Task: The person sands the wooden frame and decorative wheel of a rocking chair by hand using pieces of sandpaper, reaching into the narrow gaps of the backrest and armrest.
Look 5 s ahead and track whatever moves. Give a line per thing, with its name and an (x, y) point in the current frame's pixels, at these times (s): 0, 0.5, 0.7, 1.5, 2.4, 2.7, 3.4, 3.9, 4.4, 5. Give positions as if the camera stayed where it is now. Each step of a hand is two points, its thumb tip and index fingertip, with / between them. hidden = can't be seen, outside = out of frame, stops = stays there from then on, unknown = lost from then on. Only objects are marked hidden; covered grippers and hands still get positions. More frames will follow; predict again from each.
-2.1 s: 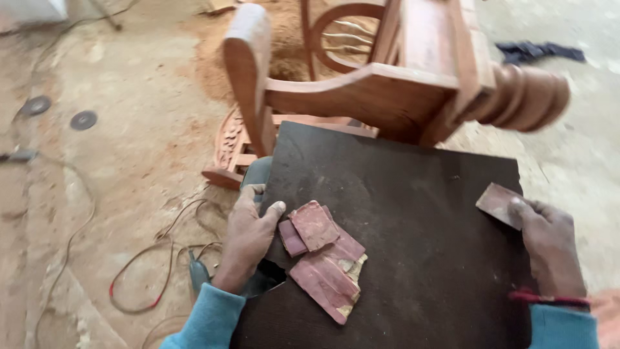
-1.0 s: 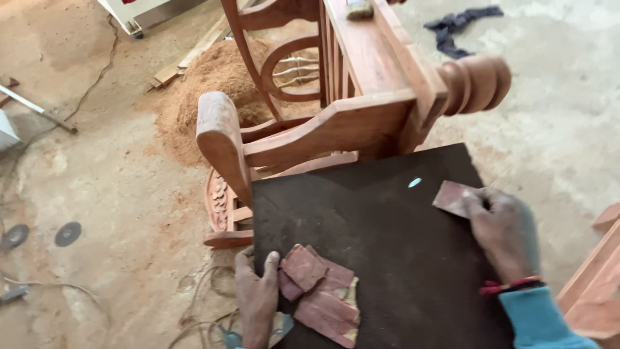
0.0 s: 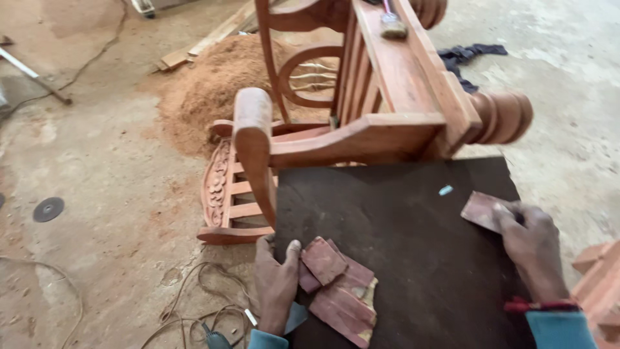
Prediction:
dark brown board: (402, 262) (407, 255) (405, 256) (453, 242) (400, 267) (390, 271) (385, 271) (372, 289) (357, 288) (361, 269)
stack of reddish sandpaper pieces: (339, 288) (345, 288) (347, 287) (403, 283) (335, 290) (325, 290) (330, 296) (318, 302) (305, 296) (307, 298)
folded piece of sandpaper: (485, 211) (486, 214) (484, 211) (541, 193) (483, 217) (477, 225) (460, 222) (438, 220) (419, 219) (393, 213)
left hand: (294, 241)/(281, 234) (298, 239)/(283, 233) (297, 235)/(282, 230) (334, 242)/(311, 224) (290, 244)/(279, 231) (282, 233)/(272, 226) (299, 235)/(279, 229) (312, 272)/(262, 263) (292, 263)/(246, 254) (285, 257)/(252, 243)
right hand: (499, 207)/(504, 207) (497, 210)/(497, 212) (498, 206)/(499, 208) (508, 183)/(508, 187) (494, 212)/(500, 212) (489, 223)/(494, 224) (471, 219)/(474, 222) (449, 217)/(449, 217) (431, 220)/(436, 225) (391, 214)/(399, 213)

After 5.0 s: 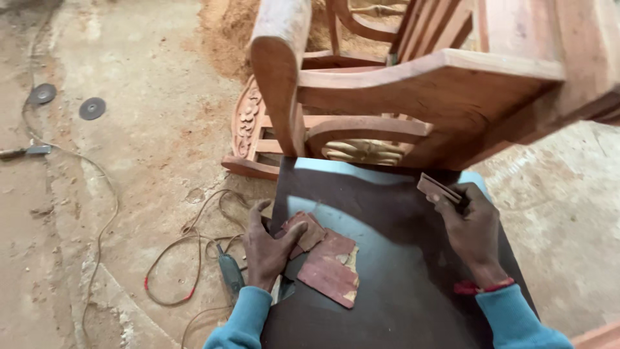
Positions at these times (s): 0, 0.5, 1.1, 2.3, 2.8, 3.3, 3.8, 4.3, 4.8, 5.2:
stack of reddish sandpaper pieces: (322, 258) (324, 243) (319, 249) (357, 259) stops
folded piece of sandpaper: (438, 191) (444, 207) (416, 204) (386, 121) (379, 113) hidden hidden hidden hidden (377, 154)
left hand: (304, 223)/(269, 201) (300, 211)/(265, 185) (298, 224)/(270, 198) (345, 148)/(331, 111) (328, 70)/(332, 46) (315, 50)/(313, 37) (322, 52)/(309, 43) (331, 29)/(319, 32) (332, 28)/(316, 35) (326, 19)/(314, 28)
right hand: (436, 193)/(445, 192) (443, 212)/(448, 209) (419, 208)/(422, 207) (390, 140)/(381, 120) (378, 139)/(369, 111) (355, 134)/(342, 111) (338, 131)/(328, 122) (345, 133)/(338, 124) (337, 143)/(332, 136) (375, 156)/(378, 151)

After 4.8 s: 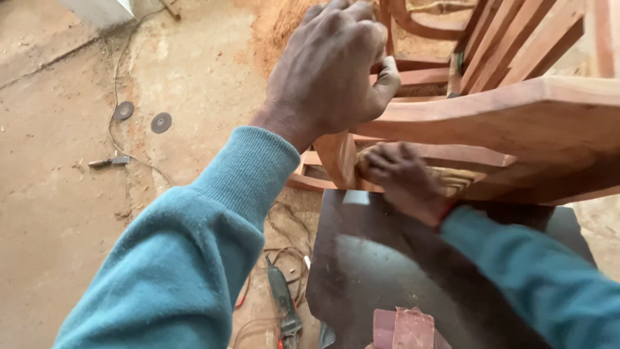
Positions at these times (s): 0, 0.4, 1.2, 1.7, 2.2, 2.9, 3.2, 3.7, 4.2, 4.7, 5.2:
folded piece of sandpaper: hidden (436, 194) (417, 203) (404, 207) (400, 207) (477, 159) (456, 149) hidden hidden hidden hidden
left hand: (380, 61)/(359, 70) (373, 50)/(355, 62) (354, 45)/(342, 53) (356, 44)/(340, 59) (349, 45)/(337, 56) (356, 49)/(344, 54) (361, 46)/(346, 59) (368, 51)/(354, 60) (378, 53)/(367, 52) (378, 44)/(367, 50) (378, 44)/(368, 52)
right hand: (385, 179)/(378, 171) (434, 199)/(437, 190) (426, 191)/(431, 194) (412, 187)/(423, 190) (408, 191)/(419, 190) (490, 180)/(476, 160) (467, 166)/(461, 151) (409, 168)/(396, 146) (407, 172)/(393, 149) (436, 177)/(410, 157) (395, 174)/(385, 151)

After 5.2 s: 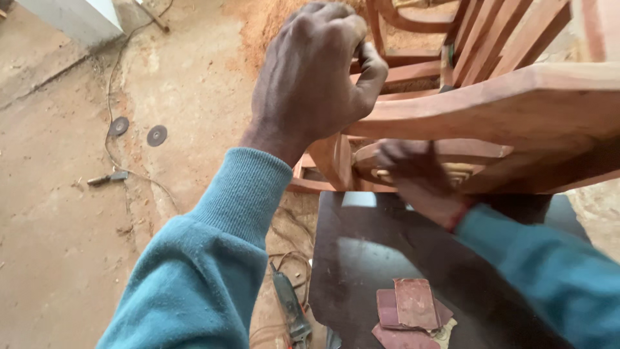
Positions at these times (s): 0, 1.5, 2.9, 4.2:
left hand: (360, 49)/(351, 57) (372, 55)/(357, 62) (334, 71)/(333, 52) (442, 192)/(419, 172)
right hand: (391, 174)/(380, 151) (371, 164)/(375, 157) (437, 168)/(432, 147) (551, 53)/(547, 30)

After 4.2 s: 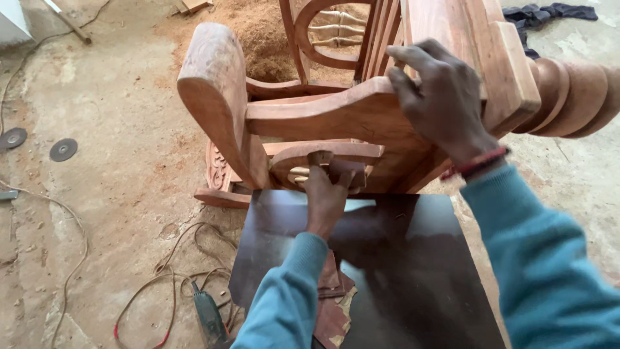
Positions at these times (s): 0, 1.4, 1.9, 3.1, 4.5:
folded piece of sandpaper: (347, 174) (360, 144) (362, 145) (365, 143) (375, 158)
left hand: (350, 171)/(334, 157) (370, 155)/(369, 144) (370, 158)/(371, 151) (377, 159)/(377, 139) (388, 184)/(372, 139)
right hand: (393, 70)/(393, 58) (358, 73)/(363, 81) (361, 77)/(363, 83) (361, 65)/(374, 88) (359, 69)/(370, 78)

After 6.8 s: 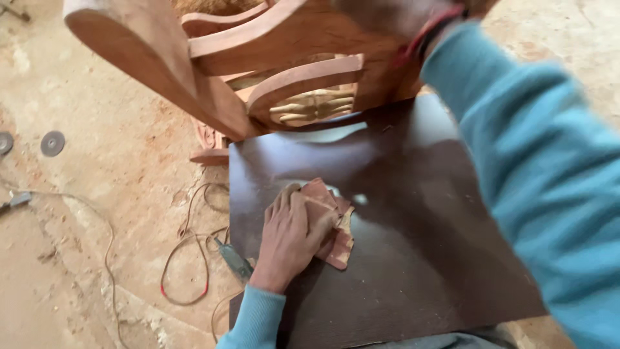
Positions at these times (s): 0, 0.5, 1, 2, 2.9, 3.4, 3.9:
stack of reddish sandpaper pieces: (331, 225) hidden hidden (356, 261) (372, 234) (402, 247) (447, 201)
folded piece of sandpaper: (315, 208) hidden hidden (364, 244) (343, 245) (285, 220) (295, 201)

